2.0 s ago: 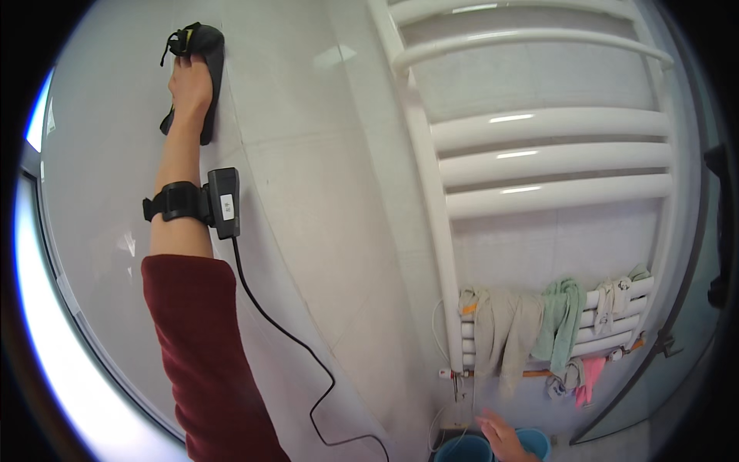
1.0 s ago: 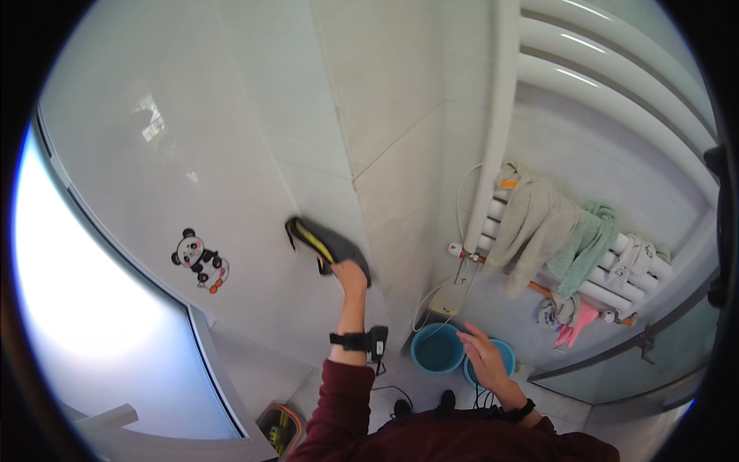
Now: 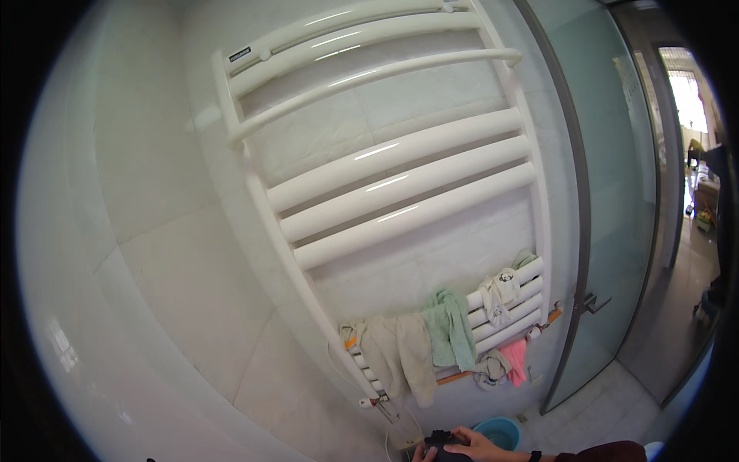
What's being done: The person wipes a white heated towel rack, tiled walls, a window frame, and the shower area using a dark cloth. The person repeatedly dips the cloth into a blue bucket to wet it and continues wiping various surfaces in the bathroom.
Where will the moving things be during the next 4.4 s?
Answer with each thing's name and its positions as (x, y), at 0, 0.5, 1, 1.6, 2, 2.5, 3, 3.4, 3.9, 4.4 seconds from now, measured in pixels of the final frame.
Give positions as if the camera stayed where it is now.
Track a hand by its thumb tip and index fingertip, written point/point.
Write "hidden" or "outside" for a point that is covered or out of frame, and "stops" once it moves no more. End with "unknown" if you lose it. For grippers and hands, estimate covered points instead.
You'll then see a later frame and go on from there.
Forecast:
dark gray and yellow cloth: (443, 448) (442, 440) (432, 420) (240, 52) (250, 76) (255, 74) (292, 53) (321, 45) (354, 33) (416, 20)
left hand: (435, 450)/(426, 445) (432, 450)/(424, 445) (441, 430)/(426, 414) (285, 415)/(281, 398) (283, 408)/(279, 390) (288, 409)/(286, 395) (280, 410)/(287, 396) (278, 412)/(289, 399) (293, 433)/(278, 415) (282, 423)/(267, 408)
right hand: (444, 446)/(442, 436) (437, 431)/(442, 416) (434, 429)/(433, 413) (267, 72)/(231, 63) (257, 78)/(246, 68) (257, 58)/(251, 53) (309, 51)/(291, 47) (323, 42)/(317, 34) (362, 33)/(349, 25) (413, 24)/(410, 16)

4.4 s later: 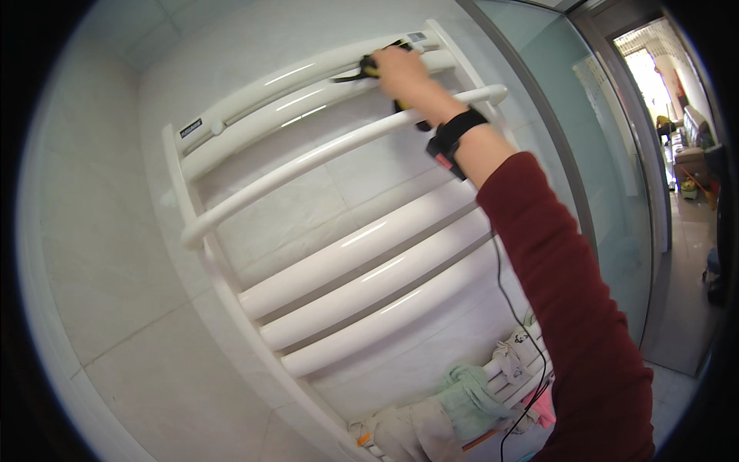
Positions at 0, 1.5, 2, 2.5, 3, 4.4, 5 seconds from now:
dark gray and yellow cloth: (383, 69) (253, 97) (202, 156) (233, 162) (284, 164) (250, 205) (462, 182)
right hand: (380, 74)/(376, 65) (249, 94)/(237, 92) (192, 159)/(187, 157) (234, 156)/(216, 158) (241, 207)/(243, 202) (223, 238)/(204, 222) (469, 194)/(448, 167)

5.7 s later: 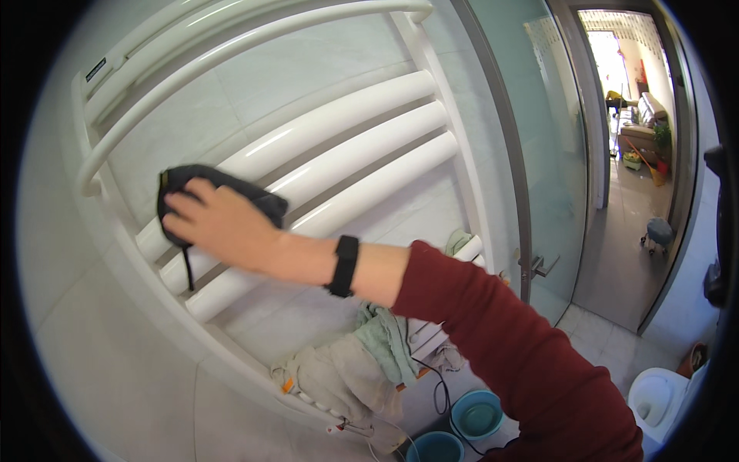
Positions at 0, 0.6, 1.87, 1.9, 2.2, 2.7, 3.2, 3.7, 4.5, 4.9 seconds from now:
dark gray and yellow cloth: (214, 202) (412, 82) (372, 157) (387, 144) (443, 145) (284, 247) (247, 294) (449, 130) (444, 85) (476, 193)
right hand: (195, 231)/(177, 220) (418, 97)/(403, 71) (372, 187)/(348, 167) (397, 171)/(374, 148) (447, 179)/(434, 141) (303, 275)/(264, 256) (243, 312)/(223, 309) (469, 140)/(449, 114) (452, 99)/(437, 77) (486, 211)/(470, 191)

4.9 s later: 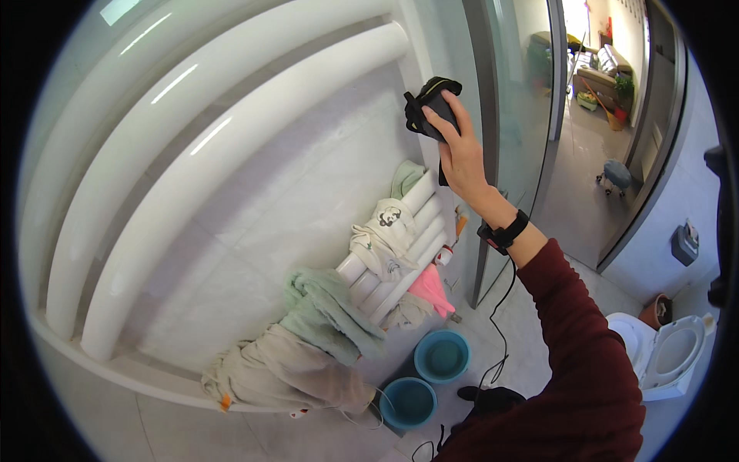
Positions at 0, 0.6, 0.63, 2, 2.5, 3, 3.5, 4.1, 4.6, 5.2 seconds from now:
dark gray and yellow cloth: (433, 112) (453, 218) (452, 222) (422, 281) (393, 301) (394, 286) (393, 289) (423, 255) (421, 353) (391, 422)
green towel: (329, 314) (329, 314) (329, 314) (329, 314) (329, 314) (304, 313) (306, 315) (326, 326) stops
beige towel: (286, 373) (286, 373) (286, 373) (286, 373) (286, 373) (258, 371) (262, 372) (281, 379) stops
left hand: outside outside outside outside (380, 369)/(381, 346) (329, 367)/(328, 350) (342, 366)/(346, 349) (382, 433)/(390, 416) (397, 447)/(393, 435) (398, 457)/(387, 444)
right hand: (446, 137)/(424, 110) (458, 223)/(456, 207) (458, 226)/(456, 210) (432, 281)/(419, 272) (409, 311)/(392, 295) (416, 303)/(396, 290) (406, 302)/(397, 299) (436, 271)/(421, 264) (421, 342)/(407, 335) (405, 385)/(381, 409)

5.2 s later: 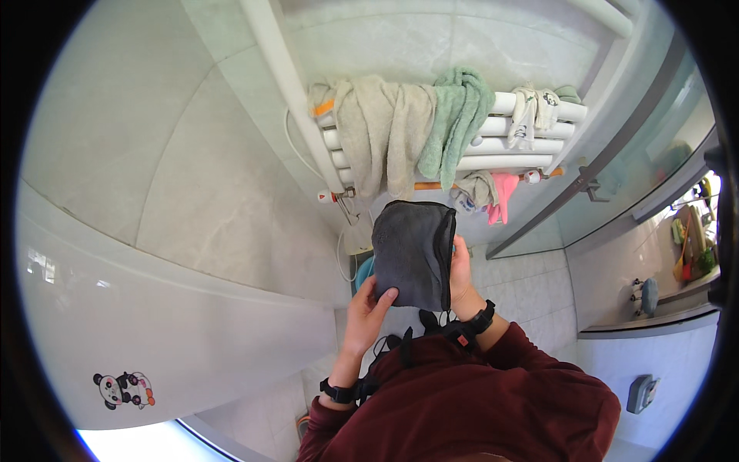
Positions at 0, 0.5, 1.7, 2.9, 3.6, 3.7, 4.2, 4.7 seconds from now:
dark gray and yellow cloth: (415, 254) (401, 283) (517, 257) (621, 36) hidden hidden hidden outside
left hand: (394, 291)/(390, 274) (366, 292)/(365, 287) (526, 280)/(519, 254) (470, 285)/(479, 264) (449, 293)/(457, 273) (442, 291)/(452, 271) (420, 296)/(417, 279) (394, 318)/(393, 300)
right hand: (451, 231)/(418, 235) (422, 264)/(415, 259) (522, 248)/(509, 242) (615, 42)/(630, 33) unknown

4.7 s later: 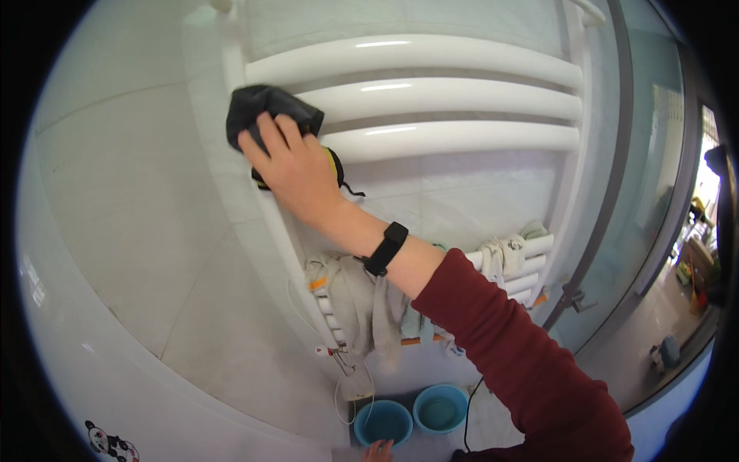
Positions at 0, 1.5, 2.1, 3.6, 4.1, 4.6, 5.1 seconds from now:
dark gray and yellow cloth: (277, 129) (570, 83) (456, 62) (77, 248) (276, 400) (85, 188) (208, 186)
right hand: (269, 154)/(250, 130) (574, 104)/(575, 75) (445, 96)/(430, 58) (107, 228)/(73, 210) (283, 411)/(273, 400) (97, 219)/(79, 173) (204, 192)/(209, 162)

